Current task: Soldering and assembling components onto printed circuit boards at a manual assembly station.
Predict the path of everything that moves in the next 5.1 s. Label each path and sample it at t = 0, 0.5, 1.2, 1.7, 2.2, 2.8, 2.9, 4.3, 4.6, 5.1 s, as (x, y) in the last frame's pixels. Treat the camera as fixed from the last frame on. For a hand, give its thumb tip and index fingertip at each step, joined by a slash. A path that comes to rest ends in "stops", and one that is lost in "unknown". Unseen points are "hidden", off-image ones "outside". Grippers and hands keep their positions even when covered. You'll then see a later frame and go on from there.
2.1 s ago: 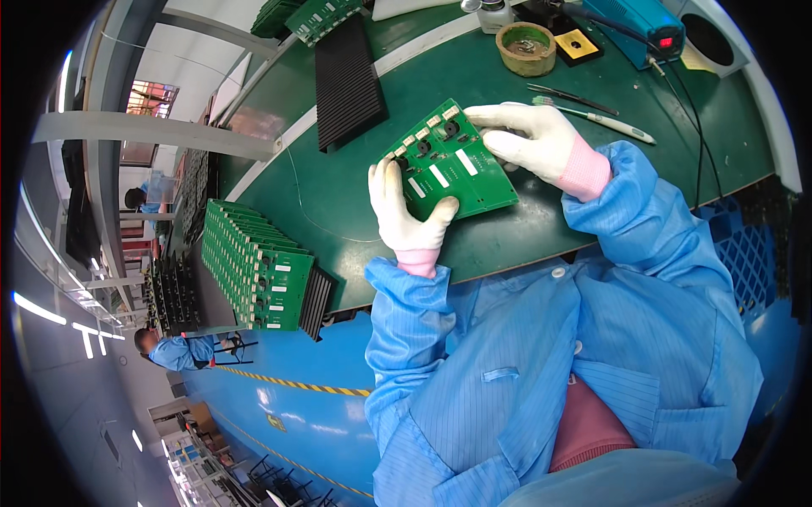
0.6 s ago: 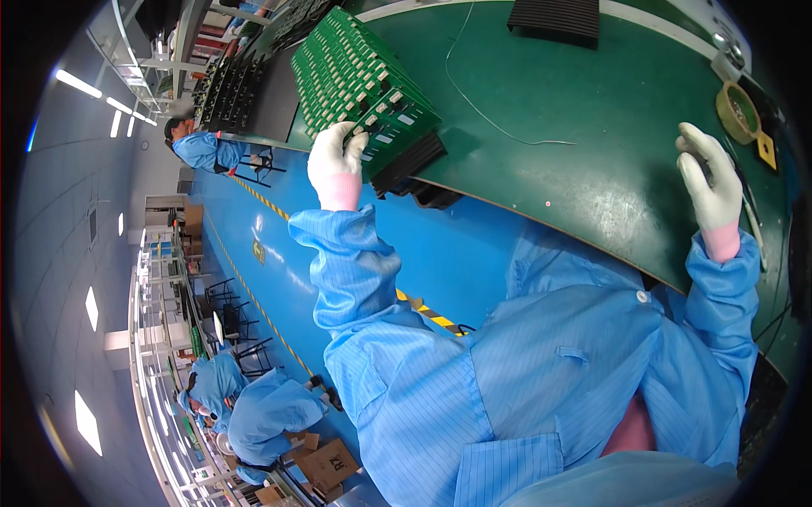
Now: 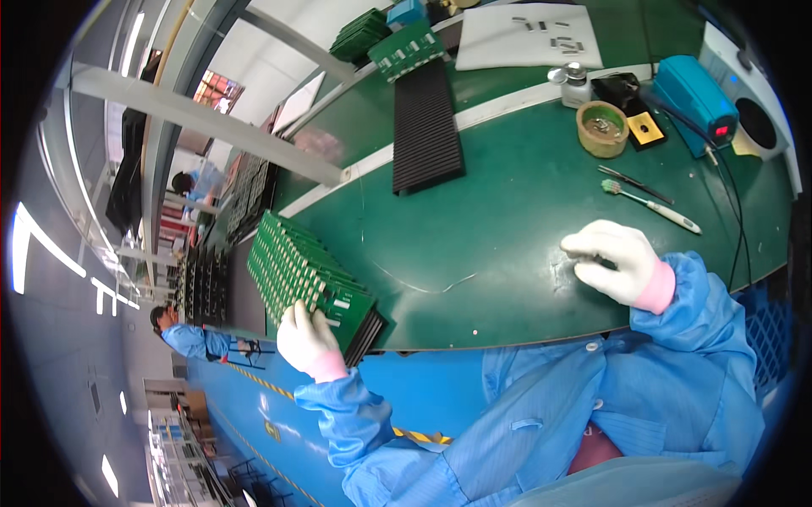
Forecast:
black slotted board rack: (425, 127) (424, 124) (405, 174) (423, 178) (423, 178) (423, 178) (423, 178) (393, 163) stops
green circuit board panel: (403, 41) (403, 41) (403, 41) (403, 41) (421, 57) (500, 112) (533, 171) (531, 225) stops
green circuit board panel: (407, 52) (407, 52) (407, 52) (407, 52) (421, 74) (497, 123) (530, 181) (527, 237) stops
left hand: (316, 315)/(302, 302) (419, 182)/(430, 188) (388, 259)/(395, 255) (427, 171)/(410, 156) (403, 82)/(395, 63) (458, 161)/(458, 147) (490, 227)/(496, 209) (451, 215)/(424, 186) (445, 210)/(422, 186) (491, 223)/(466, 200)
right hand: (585, 270)/(569, 248) (582, 252)/(570, 233) (584, 293)/(574, 277) (589, 288)/(579, 272) (591, 281)/(582, 263) (601, 256)/(593, 229) (607, 237)/(598, 204) (628, 281)/(616, 243) (609, 34)/(594, 28) (577, 57)/(562, 51)

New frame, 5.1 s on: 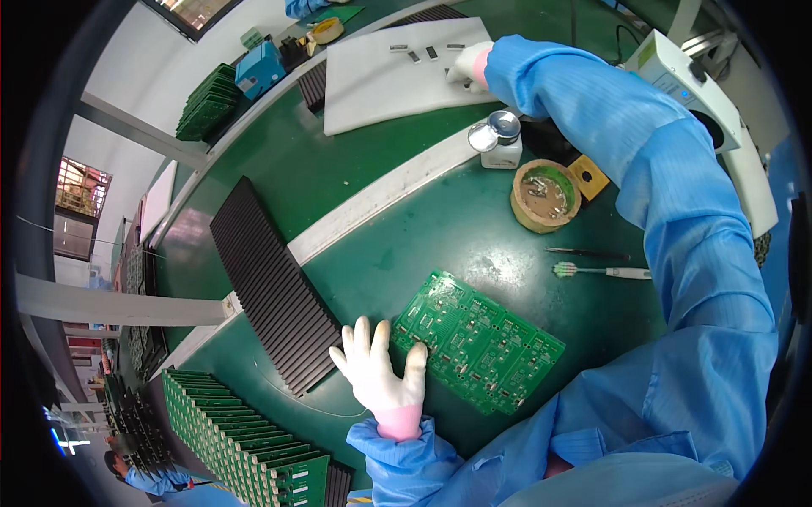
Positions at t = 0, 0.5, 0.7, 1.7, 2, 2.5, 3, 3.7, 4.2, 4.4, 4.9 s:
green circuit board panel: (481, 340) (481, 340) (481, 340) (481, 340) (481, 340) (481, 340) (481, 340) (479, 335) (451, 366) (443, 369) (452, 367)
white foam sheet: (406, 74) (406, 74) (411, 72) (379, 84) (372, 78) (322, 98) (314, 236) (313, 279) stops
small seven-segment display: hidden hidden hidden hidden hidden (376, 240) (376, 240) (376, 240) (376, 240) (374, 240) (420, 225)
left hand: (426, 345)/(386, 324) (423, 345)/(387, 324) (421, 347)/(386, 326) (390, 341)/(356, 325) (388, 340)/(356, 325) (367, 336)/(346, 325) (359, 326)/(339, 318) (395, 345)/(368, 332) (383, 363)/(390, 341) (381, 361)/(388, 342) (391, 360)/(397, 345)
right hand: (475, 84)/(454, 79) (474, 81)/(458, 77) (470, 71)/(464, 54) (440, 51)/(448, 60) (442, 58)/(442, 54) (416, 46)/(405, 44) (368, 156)/(366, 138) (485, 289)/(481, 269) (409, 251)/(394, 228) (389, 247)/(377, 226) (433, 233)/(417, 221)

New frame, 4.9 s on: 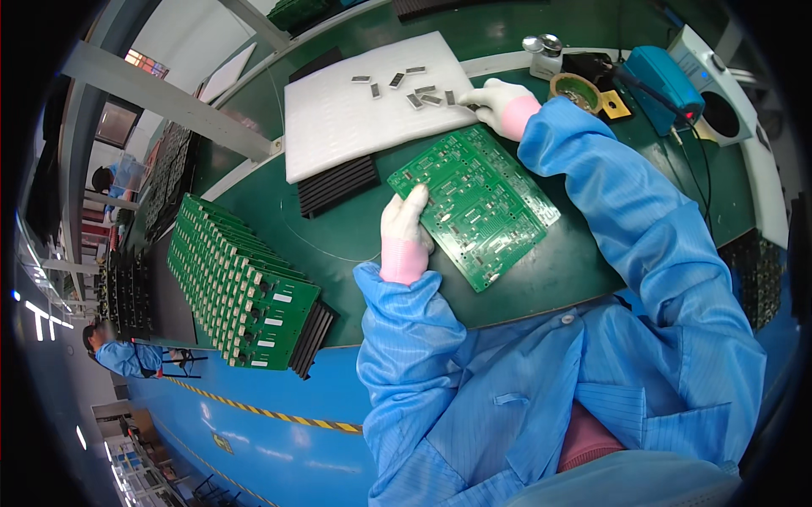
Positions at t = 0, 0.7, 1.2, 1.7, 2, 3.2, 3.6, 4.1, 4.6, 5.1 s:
green circuit board panel: (475, 205) (485, 228) (495, 235) (496, 236) (496, 238) (518, 256) (538, 277) (543, 289) (545, 292) (551, 291)
small seven-segment display: (472, 105) (460, 161) (454, 167) (454, 171) (456, 172) (499, 228) (520, 246) (520, 252) (517, 246) (524, 245)
left hand: (420, 191)/(428, 184) (432, 192)/(446, 180) (446, 195)/(460, 188) (444, 194)/(459, 190) (443, 196)/(460, 192) (500, 251)/(477, 224) (521, 267)/(496, 234) (521, 266)/(495, 236) (520, 258)/(493, 233) (531, 261)/(499, 235)
right hand: (481, 115)/(470, 103) (479, 162)/(474, 153) (479, 165)/(462, 156) (478, 170)/(464, 162) (480, 171)/(467, 165) (519, 233)/(504, 194) (534, 250)/(532, 219) (535, 250)/(539, 240) (536, 250)/(538, 229) (539, 245)/(539, 227)

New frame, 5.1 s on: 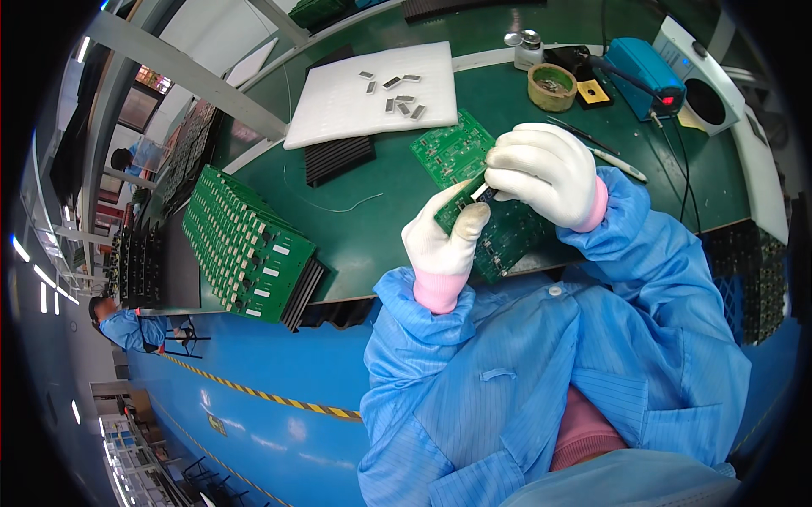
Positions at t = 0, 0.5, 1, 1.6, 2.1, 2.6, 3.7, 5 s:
green circuit board panel: (502, 228) (506, 236) (514, 272) (519, 286) (523, 306) (529, 330) (533, 337) (521, 320)
small seven-segment display: (481, 191) (481, 185) (475, 191) (482, 205) (489, 229) (498, 260) (499, 268) (476, 262)
black tweezers: (584, 134) (584, 134) (584, 134) (584, 134) (584, 134) (584, 134) (584, 134) (569, 121)
left hand: (490, 208)/(465, 190) (478, 198)/(464, 188) (455, 191)/(480, 199) (465, 205)/(486, 217) (478, 230)/(489, 239) (486, 260)/(495, 267) (486, 266)/(492, 276) (455, 272)/(475, 275)
right hand: (496, 193)/(490, 172) (497, 184)/(489, 165) (496, 188)/(479, 184) (500, 202)/(488, 198) (506, 223)/(493, 222) (515, 260)/(504, 256) (516, 263)/(509, 258) (586, 127)/(583, 122)

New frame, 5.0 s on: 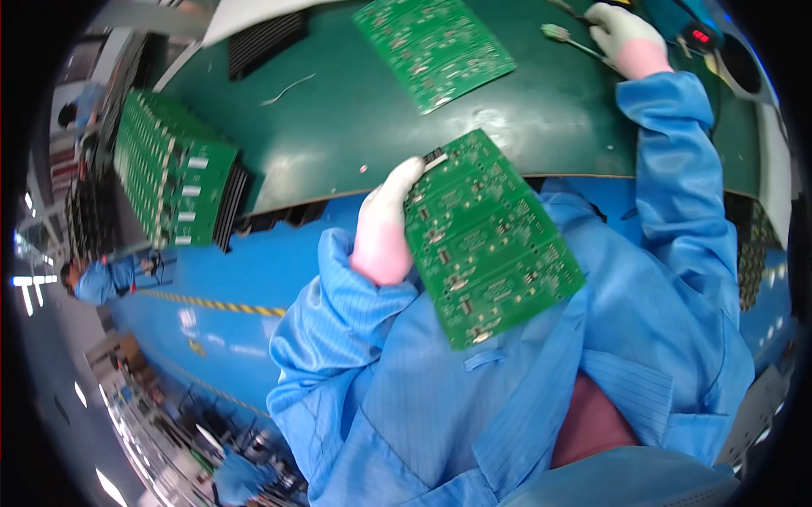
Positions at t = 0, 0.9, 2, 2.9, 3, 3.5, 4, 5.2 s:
green circuit board panel: (488, 237) (470, 202) (437, 159) stops
small seven-segment display: (434, 158) (384, 200) (413, 232) stops
black tweezers: (574, 13) (495, 133) (457, 207) (447, 197) (448, 197) hidden hidden (457, 194)
left hand: (405, 171)/(433, 174) (372, 205)/(388, 185) (399, 223)/(395, 208) (401, 224)/(392, 209) (400, 223)/(391, 208) (399, 222)/(389, 209) (398, 225)/(388, 214) (399, 222)/(400, 221)
right hand: (592, 27)/(589, 21) (537, 168)/(499, 138) (501, 214)/(481, 205) (464, 209)/(465, 206) (464, 208)/(463, 206) (454, 203)/(454, 203) (460, 203)/(458, 200) (475, 213)/(465, 206)

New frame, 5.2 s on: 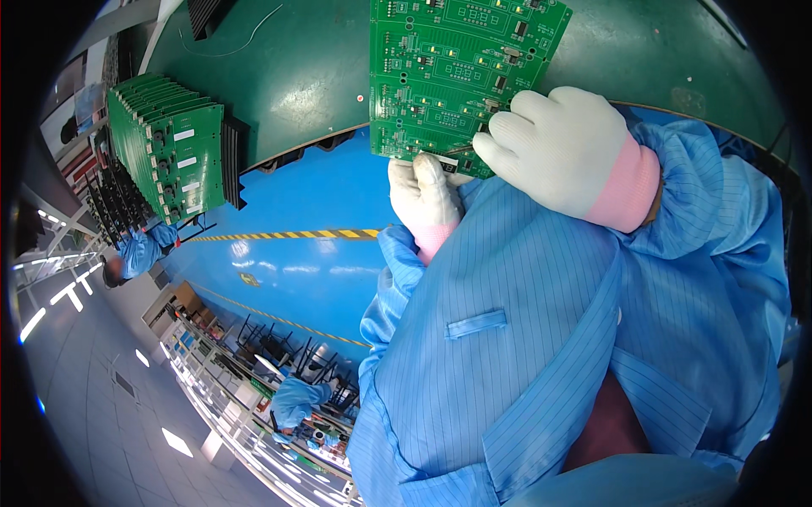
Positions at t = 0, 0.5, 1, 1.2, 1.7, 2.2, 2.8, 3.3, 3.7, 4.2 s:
green circuit board panel: (457, 70) (451, 65) (470, 132) (473, 143) (550, 185) (561, 204) stops
small seven-segment display: (445, 161) (446, 160) (390, 182) (338, 149) (484, 74) (507, 87) stops
black tweezers: (463, 150) (472, 147) (452, 127) (382, 1) (616, 55) (614, 82) (546, 111) (528, 109) stops
left hand: (418, 154)/(423, 149) (421, 151)/(425, 142) (370, 167)/(395, 132) (329, 137)/(360, 98) (480, 71)/(500, 72) (500, 94)/(517, 94) (498, 91)/(510, 95) (499, 86)/(512, 91) stops
right hand: (513, 142)/(499, 134) (522, 147)/(507, 131) (523, 67)/(490, 48) outside (596, 145)/(567, 56) (610, 151)/(579, 78) (610, 121)/(573, 91) (607, 120)/(573, 94) (607, 119)/(578, 92) (604, 114)/(574, 90)

